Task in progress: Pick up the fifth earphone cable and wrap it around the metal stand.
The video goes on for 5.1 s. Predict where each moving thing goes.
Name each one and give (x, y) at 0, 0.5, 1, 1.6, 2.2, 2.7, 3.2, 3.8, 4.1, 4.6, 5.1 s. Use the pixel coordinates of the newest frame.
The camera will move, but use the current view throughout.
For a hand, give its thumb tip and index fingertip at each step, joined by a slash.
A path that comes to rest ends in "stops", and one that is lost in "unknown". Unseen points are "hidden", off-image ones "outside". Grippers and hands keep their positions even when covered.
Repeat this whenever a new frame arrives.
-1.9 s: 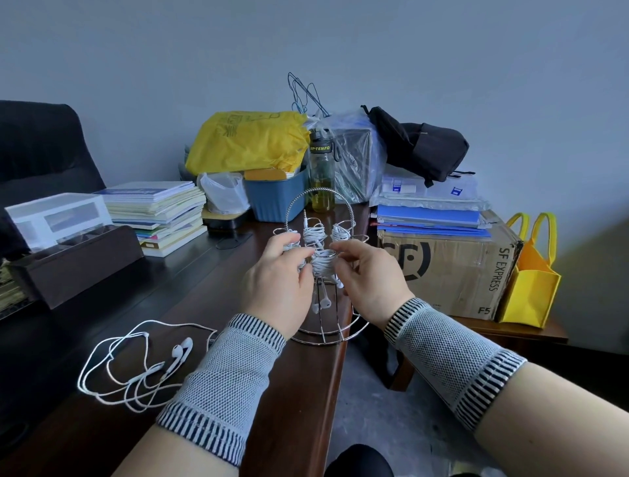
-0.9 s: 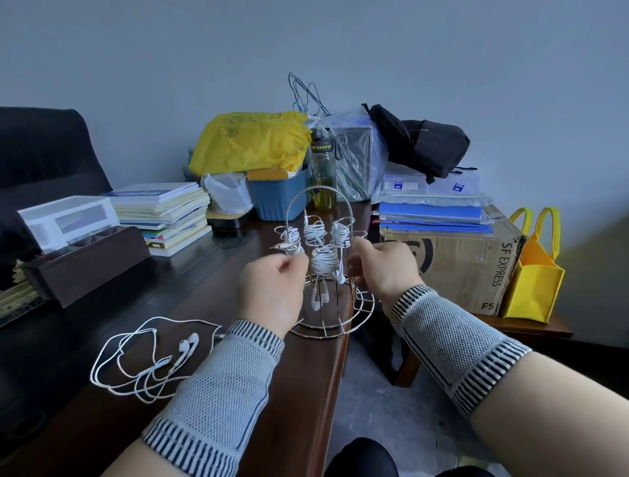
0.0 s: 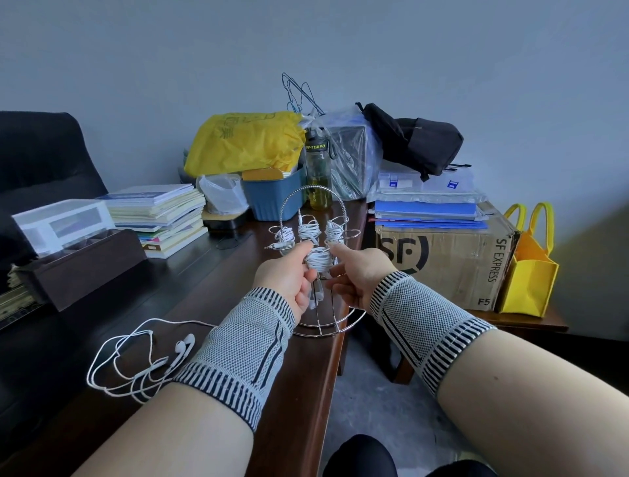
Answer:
metal wire stand: (316, 273) (316, 273) (316, 273) (316, 273) (316, 273) (317, 277) (306, 274) (292, 254) stops
white wired earphones: (317, 262) (319, 262) (318, 263) (320, 263) (321, 264) (321, 264) (299, 264) (273, 248) (272, 246) (271, 243) (271, 241)
left hand: (315, 243)/(316, 267) (312, 250)/(315, 270) (308, 252)/(316, 270) (300, 296)/(305, 310) (318, 294)/(321, 313) (318, 301)/(305, 325) (300, 310)/(293, 309) (277, 301)/(272, 297) (280, 301)/(270, 305) (276, 299)/(268, 303) (281, 303)/(274, 292)
right hand: (327, 244)/(328, 274) (328, 245)/(329, 275) (328, 245)/(330, 277) (345, 284)/(342, 292) (336, 295)/(334, 301) (348, 298)/(341, 296) (325, 318)/(318, 304) (282, 304)/(297, 301) (294, 303)/(301, 294) (296, 299)/(299, 300) (293, 301)/(293, 301)

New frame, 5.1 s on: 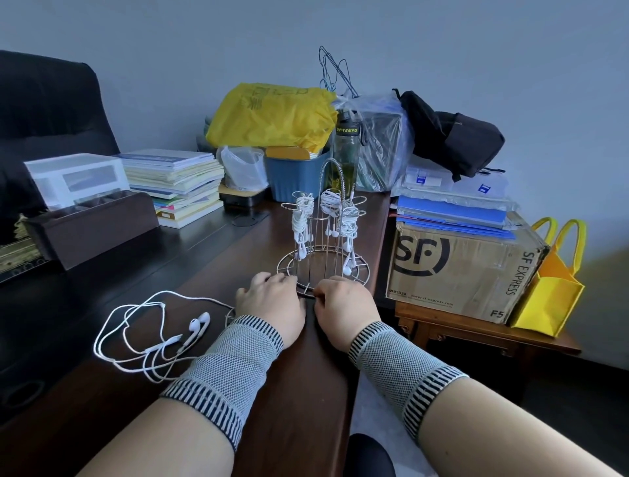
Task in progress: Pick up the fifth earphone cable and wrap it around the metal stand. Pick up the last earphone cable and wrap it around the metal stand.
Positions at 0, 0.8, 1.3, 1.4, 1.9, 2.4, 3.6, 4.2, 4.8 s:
white wired earphones: (157, 336) (207, 339) (215, 336) (217, 336) (220, 346) (238, 336) (260, 320) (266, 309) (277, 297)
left hand: (303, 292)/(295, 279) (237, 323)/(235, 304) (218, 322)/(226, 312) (219, 319)/(228, 306) (244, 315)/(254, 313) (247, 312)/(254, 310) (268, 286)/(267, 275) (311, 235)/(308, 255) (309, 234)/(295, 246)
right hand: (317, 291)/(315, 291) (265, 307)/(270, 306) (289, 310)/(293, 311) (279, 310)/(284, 309) (274, 307)/(284, 314) (268, 319)/(268, 311) (277, 281)/(276, 263) (365, 245)/(367, 244) (379, 262)/(370, 259)

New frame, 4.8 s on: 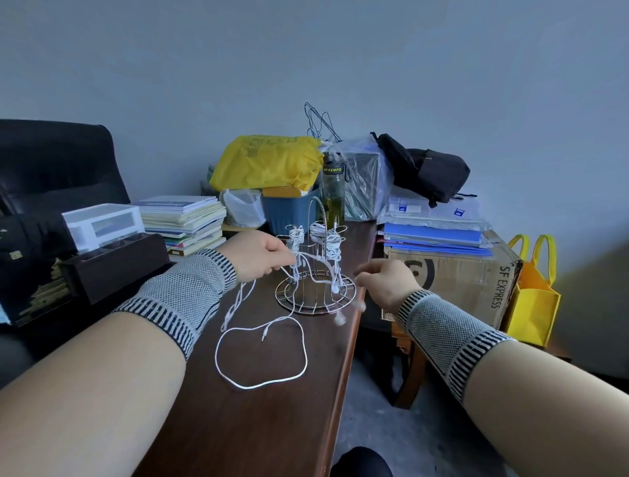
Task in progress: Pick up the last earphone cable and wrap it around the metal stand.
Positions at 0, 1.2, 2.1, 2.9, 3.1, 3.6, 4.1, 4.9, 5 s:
white wired earphones: (275, 310) (310, 372) (288, 321) (290, 317) (289, 318) (282, 321) (281, 320) (264, 289) (261, 293)
left hand: (299, 258)/(288, 269) (340, 367)/(320, 356) (306, 275)/(307, 274) (293, 256)/(293, 269) (291, 247)/(290, 261) (286, 251)/(280, 270) (289, 247)/(283, 265) (259, 240)/(263, 248) (247, 247)/(254, 256)
right hand: (357, 278)/(351, 276) (330, 324)/(321, 328) (317, 254)/(316, 267) (331, 254)/(332, 265) (323, 272)/(327, 280) (319, 322)/(311, 319) (298, 301)/(308, 309) (347, 235)/(349, 239) (348, 234)/(349, 238)

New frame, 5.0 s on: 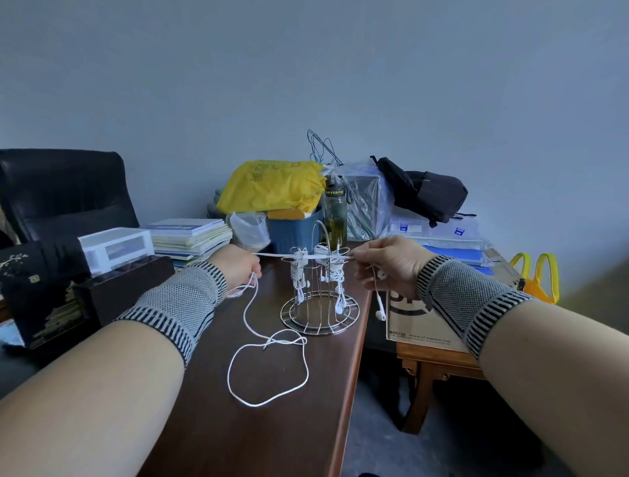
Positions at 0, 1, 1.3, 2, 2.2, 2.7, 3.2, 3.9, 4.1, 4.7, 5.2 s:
white wired earphones: (267, 315) (290, 328) (283, 323) (283, 332) (277, 326) (282, 332) (282, 331) (282, 342) (279, 337) (284, 350) (264, 345)
left hand: (254, 270)/(261, 278) (294, 257)/(295, 266) (279, 261)/(282, 270) (297, 238)/(295, 250) (289, 235)/(289, 242) (303, 249)/(299, 257) (303, 258)/(302, 272) (305, 261)/(312, 259) (297, 268)/(298, 279) (305, 287)/(298, 308) (257, 296)/(256, 305)
right hand: (350, 256)/(352, 261) (338, 265)/(341, 264) (344, 273)/(347, 268) (320, 248)/(321, 242) (328, 240)/(326, 236) (335, 254)/(332, 256) (313, 272)/(311, 276) (313, 262)/(313, 265) (320, 262)/(318, 265) (313, 275)/(316, 296) (335, 290)/(335, 301)

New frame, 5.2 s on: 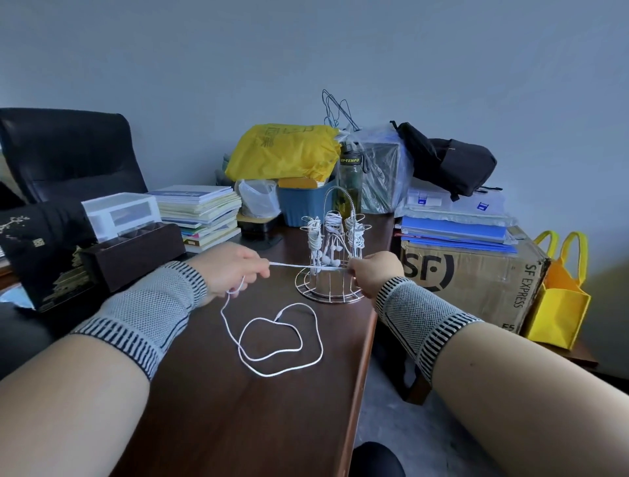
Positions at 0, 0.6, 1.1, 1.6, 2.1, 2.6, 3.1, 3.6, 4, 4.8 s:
white wired earphones: (273, 320) (288, 325) (271, 329) (271, 326) (276, 320) (274, 308) (278, 311) (277, 308) (279, 313) (303, 327)
left hand: (267, 269)/(265, 278) (302, 270)/(299, 291) (267, 275)/(267, 282) (278, 273)/(273, 279) (245, 269)/(238, 280) (188, 244)/(188, 252) (222, 269)/(230, 275) (242, 272)/(247, 287) (246, 281)/(246, 296) (324, 304)/(316, 311)
right hand: (349, 264)/(349, 277) (321, 269)/(317, 285) (331, 277)/(333, 287) (341, 306)/(335, 303) (350, 290)/(356, 293) (340, 218)/(343, 222) (327, 186)/(328, 192) (344, 183)/(342, 188) (338, 206)/(340, 210) (352, 321)/(334, 306)

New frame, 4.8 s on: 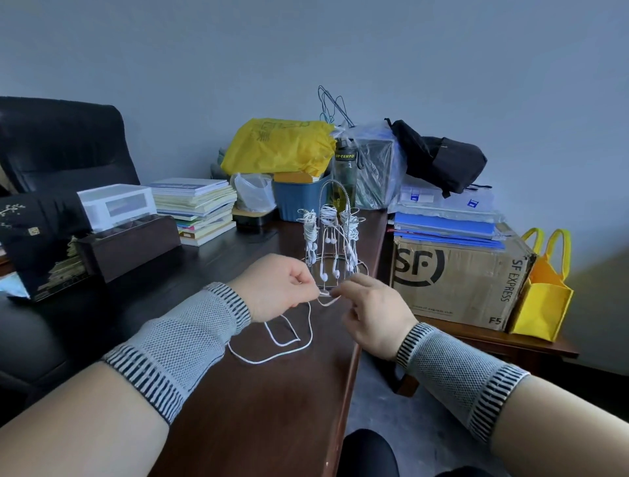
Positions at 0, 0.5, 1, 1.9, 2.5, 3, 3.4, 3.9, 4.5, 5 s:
white wired earphones: (300, 313) (310, 302) (310, 302) (333, 278) (351, 294) (350, 288) (349, 303) (370, 298) (338, 260) (334, 256)
left hand: (319, 290)/(312, 297) (290, 288)/(284, 298) (321, 288)/(315, 296) (327, 269)/(321, 278) (318, 264)/(310, 272) (249, 264)/(248, 271) (299, 272)/(289, 285) (307, 238)/(311, 236) (327, 222)/(340, 248) (316, 220)/(331, 236)
right hand: (346, 306)/(329, 293) (369, 308)/(371, 325) (342, 300)/(336, 315) (323, 283)/(323, 275) (310, 276)/(310, 271) (364, 275)/(366, 271) (318, 279)/(313, 291) (369, 253)/(373, 241) (339, 265)/(344, 281) (329, 267)/(337, 279)

